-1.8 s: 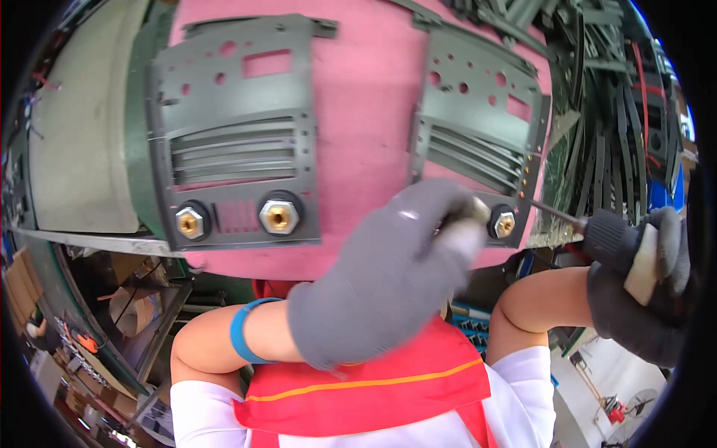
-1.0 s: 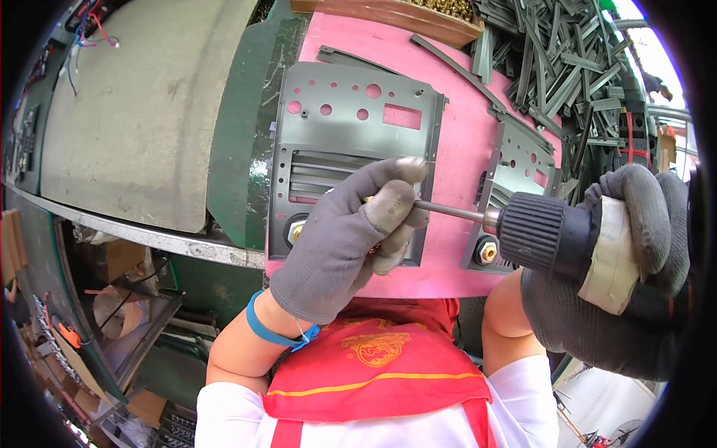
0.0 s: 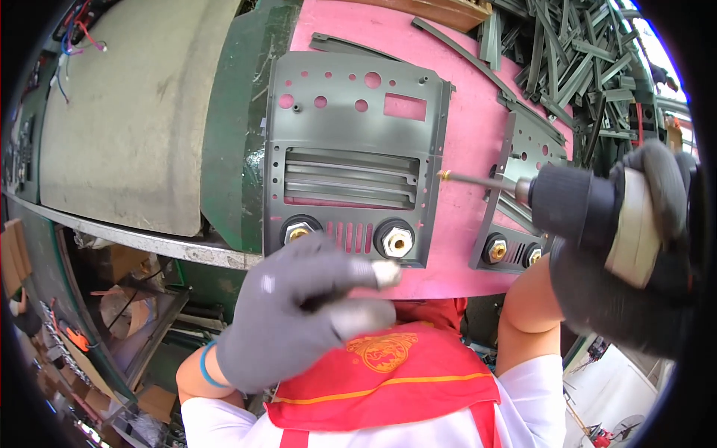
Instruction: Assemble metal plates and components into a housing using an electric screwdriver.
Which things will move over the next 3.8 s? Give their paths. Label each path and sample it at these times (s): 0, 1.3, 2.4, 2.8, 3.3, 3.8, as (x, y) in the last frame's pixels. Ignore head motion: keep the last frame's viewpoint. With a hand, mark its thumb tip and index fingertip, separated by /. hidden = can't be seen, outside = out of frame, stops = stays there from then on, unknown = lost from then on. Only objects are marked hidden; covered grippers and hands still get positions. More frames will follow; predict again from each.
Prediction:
black electric screwdriver: (592, 208) (532, 136) (514, 125) (511, 122) (522, 135) (588, 204)
gray vented metal panel: (354, 160) (343, 151) (344, 145) (399, 160) (401, 183) (350, 116)
small brass screw: (445, 175) (413, 146) (412, 145) (403, 143) (396, 150) (407, 158)
left hand: (380, 296)/(381, 241) (319, 285)/(322, 254) (320, 278)/(315, 251) (375, 157)/(385, 105) (376, 153)/(384, 102) (364, 144)/(394, 132)

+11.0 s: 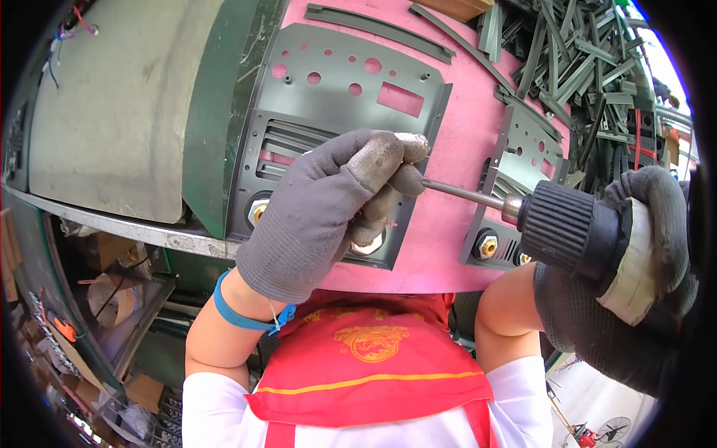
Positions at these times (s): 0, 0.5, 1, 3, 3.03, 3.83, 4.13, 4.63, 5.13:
black electric screwdriver: hidden hidden (497, 215) (587, 246) (587, 247) (585, 247) (579, 235) (531, 189) (483, 175)
gray vented metal panel: (334, 125) (334, 125) (334, 125) (334, 125) (334, 125) (334, 125) (353, 153) (443, 155) (434, 156)
small brass screw: hidden hidden (400, 199) hidden hidden (413, 213) (417, 207) hidden hidden
small brass screw: hidden hidden hidden hidden hidden (437, 190) (449, 187) (396, 162) (361, 175)
left hand: (389, 124)/(415, 152) (397, 146)/(436, 178) (329, 290)/(328, 239) (414, 146)/(436, 178) (412, 143)/(436, 177) (206, 190)/(266, 189) (265, 199)/(248, 153) (369, 201)/(362, 146) (375, 192)/(370, 155)

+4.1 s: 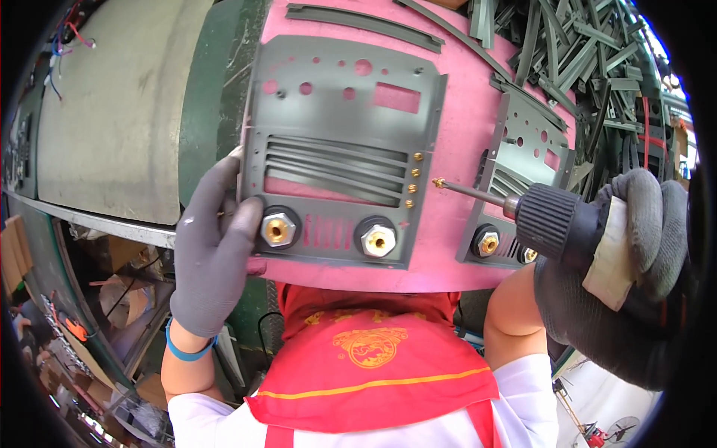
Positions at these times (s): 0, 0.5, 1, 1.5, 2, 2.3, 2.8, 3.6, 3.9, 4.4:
black electric screwdriver: (583, 232) (520, 182) (457, 168) (387, 168) (583, 182) (576, 192) (559, 182) (456, 151) (407, 140) (439, 165)
gray vented metal panel: (341, 151) (433, 149) (422, 150) (408, 147) (406, 149) (406, 149) (406, 149) (428, 144) (416, 150) (423, 146)
small brass screw: (438, 183) (375, 159) (338, 174) hidden hidden hidden hidden hidden hidden hidden
left hand: (254, 202)/(238, 157) (357, 199)/(349, 144) (363, 191)/(357, 153) (364, 189)/(358, 158) (330, 133)/(371, 153) (325, 102)/(377, 183) (336, 108)/(389, 158) (364, 181)/(362, 144) (366, 180)/(364, 147) (307, 139)/(345, 127)

